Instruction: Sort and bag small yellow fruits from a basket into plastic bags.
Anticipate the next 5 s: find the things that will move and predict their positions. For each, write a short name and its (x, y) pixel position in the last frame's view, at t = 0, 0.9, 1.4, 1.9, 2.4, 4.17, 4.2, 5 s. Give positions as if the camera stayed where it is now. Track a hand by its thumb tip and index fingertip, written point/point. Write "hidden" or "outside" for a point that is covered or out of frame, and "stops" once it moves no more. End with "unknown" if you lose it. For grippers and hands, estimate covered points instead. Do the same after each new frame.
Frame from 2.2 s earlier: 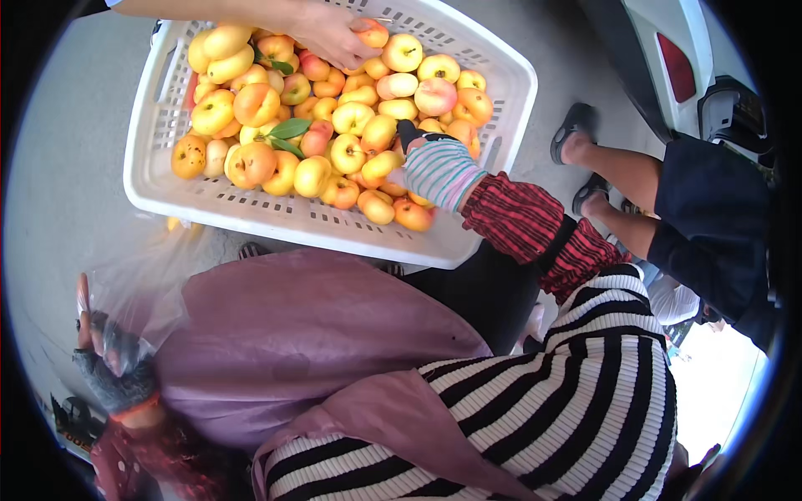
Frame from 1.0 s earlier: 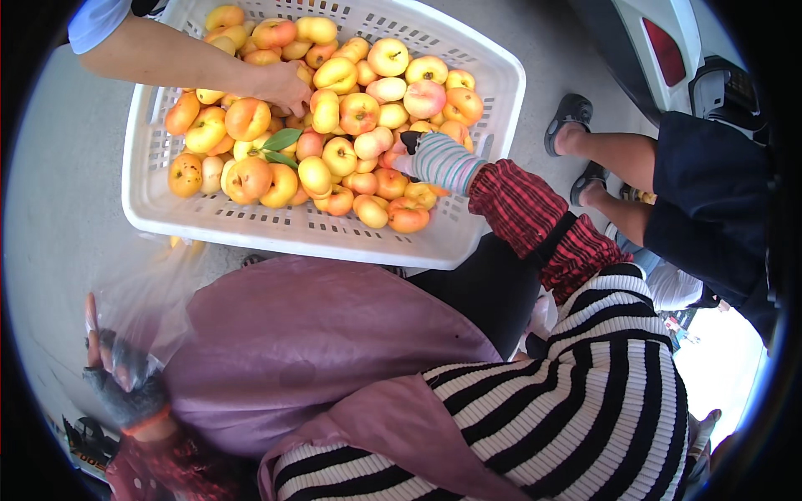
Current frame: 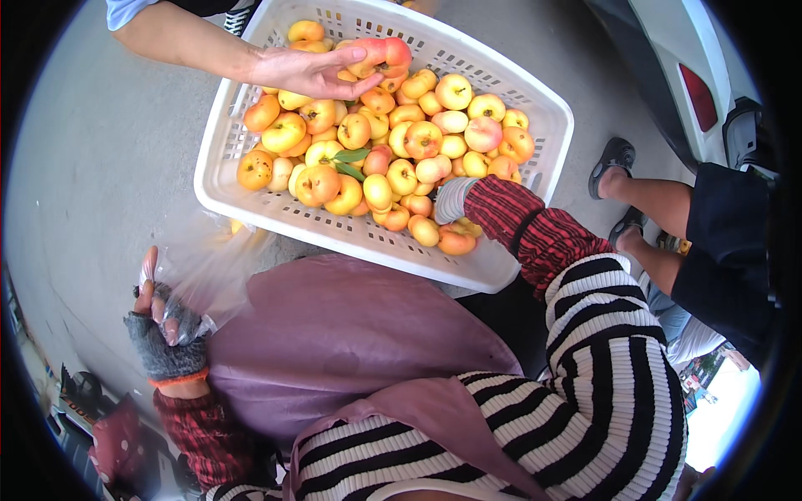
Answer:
clear plastic bag: (211, 269) (210, 267) (216, 283) (268, 328) (309, 330) (370, 287) (372, 285) (390, 285)
yellow flat peach: hidden hidden hidden (306, 318) (323, 294) hidden hidden hidden
large yellow-orange flat peach: (516, 144) (516, 144) (516, 144) (516, 144) (516, 144) (516, 144) (516, 144) (481, 190)
left hand: (145, 287)/(154, 251) (144, 288)/(153, 254) (153, 309)/(169, 277) (226, 399)/(241, 343) (267, 376)/(274, 336) (278, 275)/(274, 261) (280, 276)/(278, 260) (306, 256)/(302, 229)
right hand: (435, 215)/(432, 209) (437, 209)/(437, 203) (448, 210)/(451, 201) (325, 301)/(315, 283) (347, 310)/(362, 299) (427, 310)/(430, 303) (433, 301)/(435, 294) (509, 172)/(503, 162)

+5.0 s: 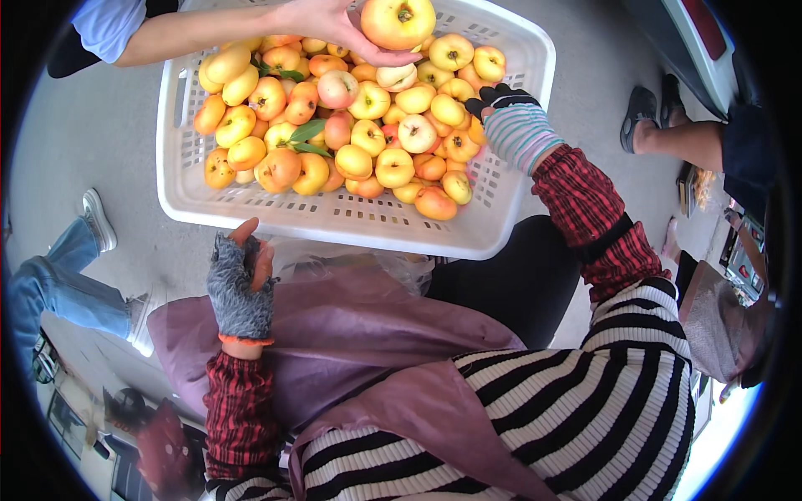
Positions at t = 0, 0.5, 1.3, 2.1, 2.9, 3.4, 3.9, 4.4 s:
large yellow-orange flat peach: (441, 144) (406, 193) (336, 259) outside (342, 364) (331, 307) (246, 300) (241, 287)
left hand: (264, 250)/(254, 223) (342, 262)/(319, 204) (276, 223)/(379, 225) outside/(486, 469) (154, 433)/(413, 394) (215, 255)/(391, 275) (176, 255)/(293, 238) (158, 254)/(282, 224)
right hand: (485, 117)/(478, 107) (418, 178)/(434, 189) (405, 226)/(392, 198) (488, 120)/(497, 113) (402, 162)/(415, 152) (410, 176)/(435, 179) (380, 207)/(392, 187) (441, 67)/(454, 66)

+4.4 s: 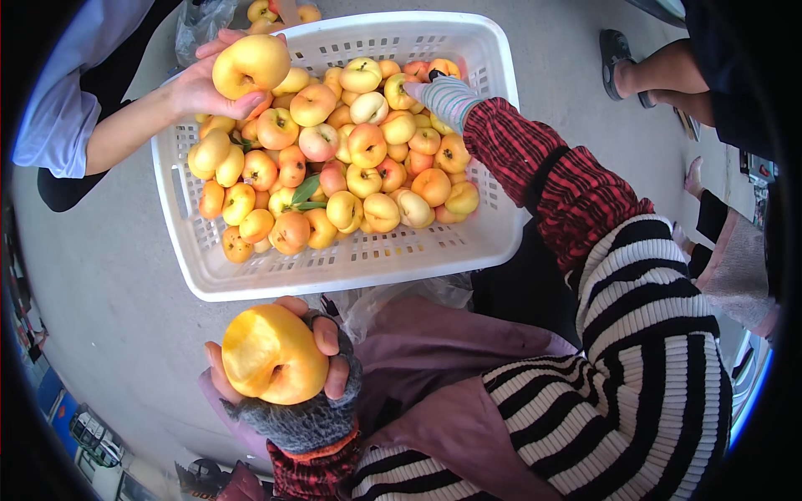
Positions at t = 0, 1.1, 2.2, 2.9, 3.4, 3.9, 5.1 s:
large yellow-orange flat peach: (274, 354) (277, 344) (288, 337) (288, 345) (292, 355) (289, 354) (286, 358)
left hand: (198, 341)/(294, 295) (214, 335)/(284, 291) (226, 323)/(305, 291) (227, 336)/(298, 298) (227, 346)/(305, 310) (218, 344)/(298, 309) (219, 346)/(304, 318)
right hand: (409, 88)/(423, 81) (425, 100)/(431, 91) (365, 193)/(365, 165) (380, 108)/(400, 91) (371, 118)/(375, 114) (409, 129)/(417, 120) (408, 111)/(410, 107)

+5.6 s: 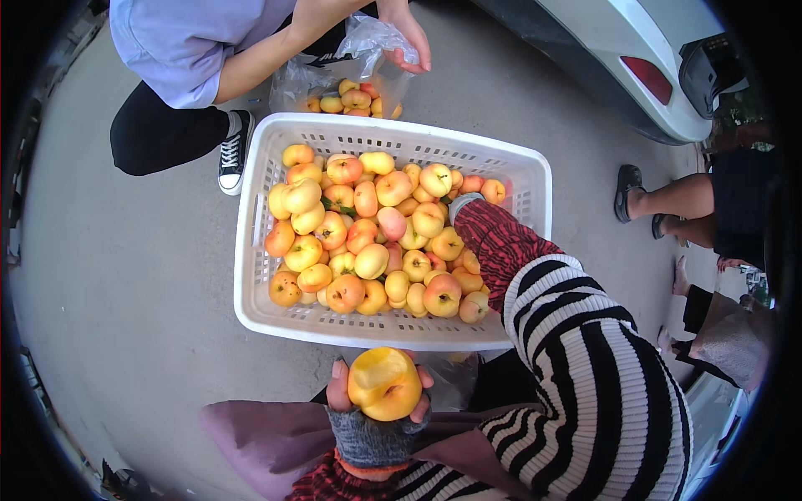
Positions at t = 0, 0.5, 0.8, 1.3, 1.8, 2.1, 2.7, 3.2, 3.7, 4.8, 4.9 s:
clear plastic bag: (449, 378) (449, 378) (449, 378) (449, 378) (449, 378) (449, 378) (447, 362) (455, 369) (445, 369) (456, 366) (456, 366)
large yellow-orange flat peach: (383, 383) (377, 375) (348, 374) (329, 338) (296, 395) (370, 425) (422, 399) (395, 413) (379, 406) (392, 390) (390, 388)
orange flat peach: hidden hidden hidden (477, 195) (443, 376) (416, 389) (375, 374) hidden hidden hidden hidden
left hand: (320, 367)/(408, 356) (306, 356)/(403, 345) (250, 369)/(375, 327) (257, 323)/(349, 301) (269, 378)/(309, 369) (380, 423)/(347, 396) (433, 400)/(419, 389) (394, 407)/(393, 397) (364, 398)/(378, 387) (385, 376)/(394, 377) (383, 375)/(391, 375)
right hand: (432, 196)/(436, 188) (440, 202)/(445, 190) (456, 216)/(463, 202) (483, 175)/(460, 180) (458, 371)/(448, 342) (412, 391)/(421, 392) (384, 368)/(387, 367) (408, 383)/(415, 384) (487, 271)/(488, 258) (459, 270)/(471, 261) (462, 274)/(471, 265)

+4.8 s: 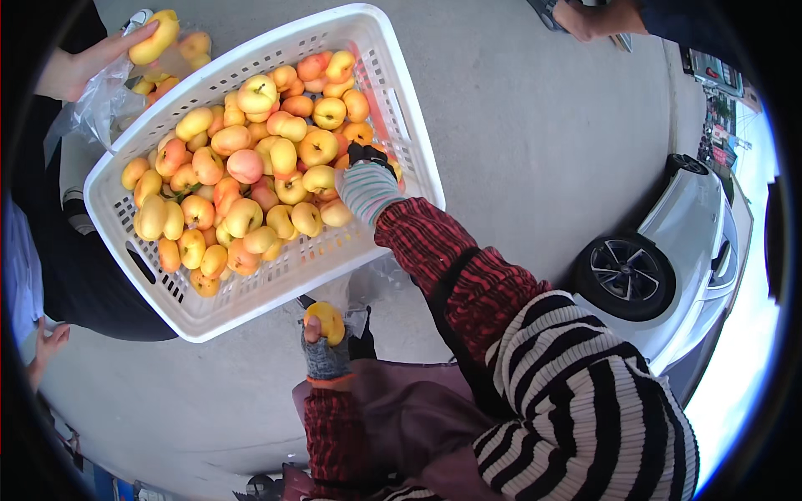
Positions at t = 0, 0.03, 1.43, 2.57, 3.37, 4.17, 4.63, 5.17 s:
clear plastic bag: (363, 288) (364, 287) (343, 303) (350, 295) (360, 291) (316, 308) (299, 305) (285, 308)
large yellow-orange flat peach: (325, 323) (322, 322) (317, 332) (310, 318) (312, 324) (311, 337) (310, 337) (304, 341)
left hand: (310, 319)/(323, 306) (308, 319)/(321, 305) (295, 335)/(306, 309) (283, 323)/(301, 300) (290, 329)/(304, 303) (295, 340)/(308, 315) (292, 341)/(309, 316) (287, 345)/(301, 320)
right hand: (336, 173)/(346, 154) (341, 173)/(350, 155) (386, 244)/(350, 235) (324, 192)/(332, 179) (339, 195)/(338, 174) (269, 244)/(252, 234) (251, 246)/(235, 228) (256, 242)/(249, 231)

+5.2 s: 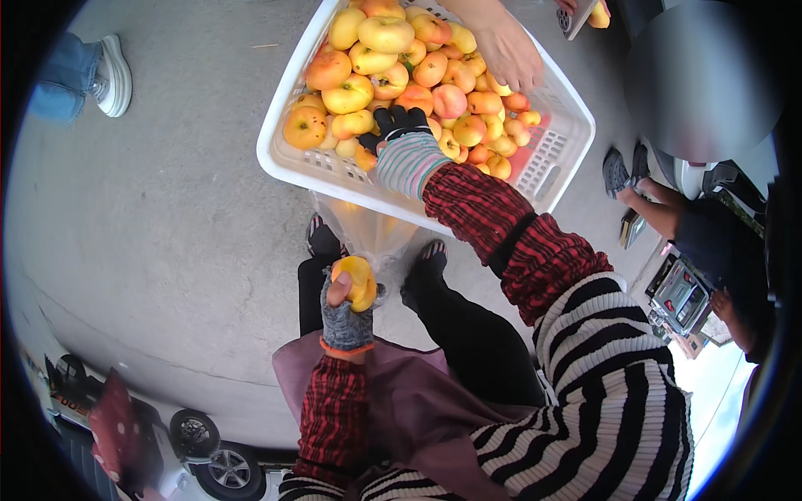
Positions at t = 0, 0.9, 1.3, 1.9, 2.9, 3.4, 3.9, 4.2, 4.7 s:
clear plastic bag: (367, 235) (355, 227) (363, 226) (341, 221) (341, 218) (349, 227) (362, 237) (369, 240) (372, 236)
large yellow-orange flat peach: (355, 283) (355, 286) (357, 283) (329, 283) (335, 279) (337, 281) (341, 282) (341, 284) (354, 280)
left hand: (338, 274)/(359, 259) (339, 277)/(358, 263) (336, 278)/(355, 261) (305, 281)/(328, 260) (310, 270)/(330, 255) (315, 272)/(335, 257) (318, 276)/(330, 256) (324, 272)/(336, 256) (338, 269)/(349, 257)
right hand: (381, 153)/(371, 138) (466, 202)/(465, 176) (462, 154)/(467, 143) (476, 174)/(472, 159) (426, 152)/(430, 145) (357, 111)/(357, 105) (398, 131)/(391, 115) (356, 92)/(351, 61) (388, 113)/(387, 108)

